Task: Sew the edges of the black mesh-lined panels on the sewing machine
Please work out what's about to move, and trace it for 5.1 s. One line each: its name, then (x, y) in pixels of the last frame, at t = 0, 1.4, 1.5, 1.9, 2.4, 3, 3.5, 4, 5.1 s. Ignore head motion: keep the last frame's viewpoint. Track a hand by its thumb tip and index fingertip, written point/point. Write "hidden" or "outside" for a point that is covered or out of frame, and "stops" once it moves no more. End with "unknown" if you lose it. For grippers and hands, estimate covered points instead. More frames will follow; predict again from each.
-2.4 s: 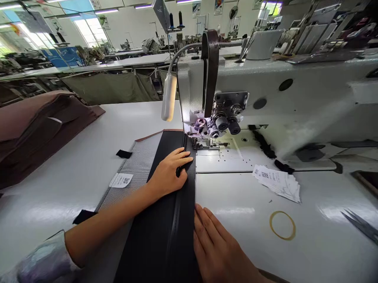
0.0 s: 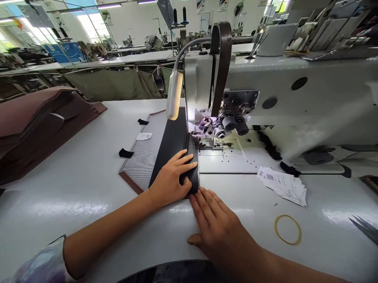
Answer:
black mesh-lined panel with white label and brown backing: (162, 149) (164, 140) (164, 140) (164, 139) (163, 138) (163, 137) (163, 133) (162, 128) (161, 124)
left hand: (184, 177)/(198, 164) (191, 175)/(197, 177) (194, 175)/(194, 179) (196, 174)/(192, 180) (195, 177)/(194, 180) (195, 176)/(194, 179) (195, 167)/(193, 171) (194, 157)/(193, 162) (194, 147)/(194, 149)
right hand: (182, 235)/(190, 199) (208, 189)/(200, 178) (207, 188)/(199, 181) (202, 189)/(197, 179) (210, 187)/(201, 177) (206, 184)/(197, 177) (203, 178)/(196, 169) (201, 169)/(195, 159) (210, 200)/(200, 182)

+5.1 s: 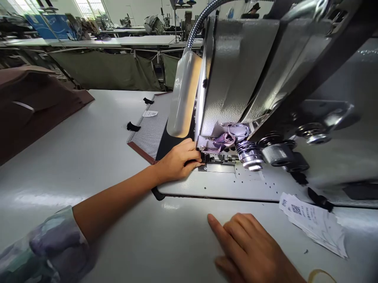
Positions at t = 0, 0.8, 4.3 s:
black mesh-lined panel with white label and brown backing: (159, 128) (159, 126) outside
left hand: (201, 161)/(201, 164) (201, 158)/(199, 161) outside

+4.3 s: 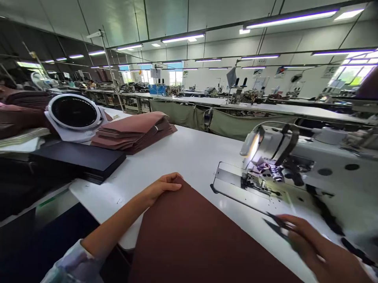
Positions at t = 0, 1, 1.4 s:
black mesh-lined panel with white label and brown backing: (198, 240) (182, 231) (181, 230)
left hand: (183, 186)/(183, 183) (185, 193)/(189, 187) (185, 194)/(189, 187)

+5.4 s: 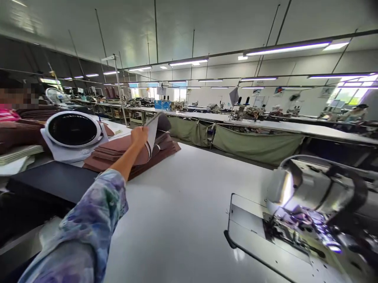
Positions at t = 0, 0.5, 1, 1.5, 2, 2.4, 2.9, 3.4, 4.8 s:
grey and brown fabric panel: hidden (138, 143) (167, 173) (195, 202) (224, 222) (230, 210) (239, 193) (240, 190) (237, 185)

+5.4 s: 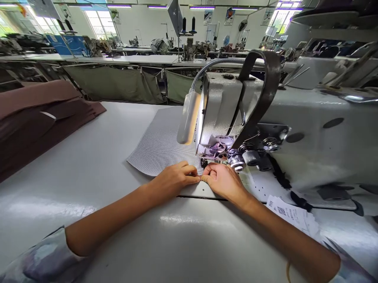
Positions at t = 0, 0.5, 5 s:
grey and brown fabric panel: (164, 144) (162, 145) (124, 245)
left hand: (183, 179)/(200, 184) (188, 176)/(202, 181) (182, 195)/(176, 191)
right hand: (205, 177)/(205, 179) (213, 185)/(201, 177) (172, 261)/(162, 233)

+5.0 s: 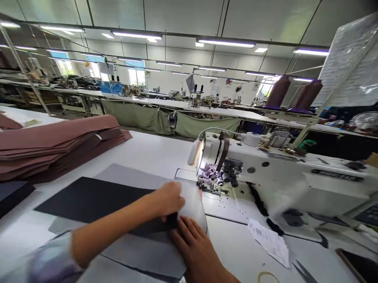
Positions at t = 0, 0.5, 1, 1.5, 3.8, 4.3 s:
black rectangular sheet: (106, 203) (132, 196) (136, 194) (138, 193) (150, 195) (150, 194)
left hand: (188, 199)/(183, 197) (176, 240)/(194, 196) (170, 238)/(192, 195) (173, 230)/(195, 194) (181, 234)/(199, 200) (180, 234)/(199, 200)
right hand: (173, 255)/(169, 230) (181, 241)/(173, 233) (178, 243)/(171, 238) (175, 244)/(171, 239) unknown

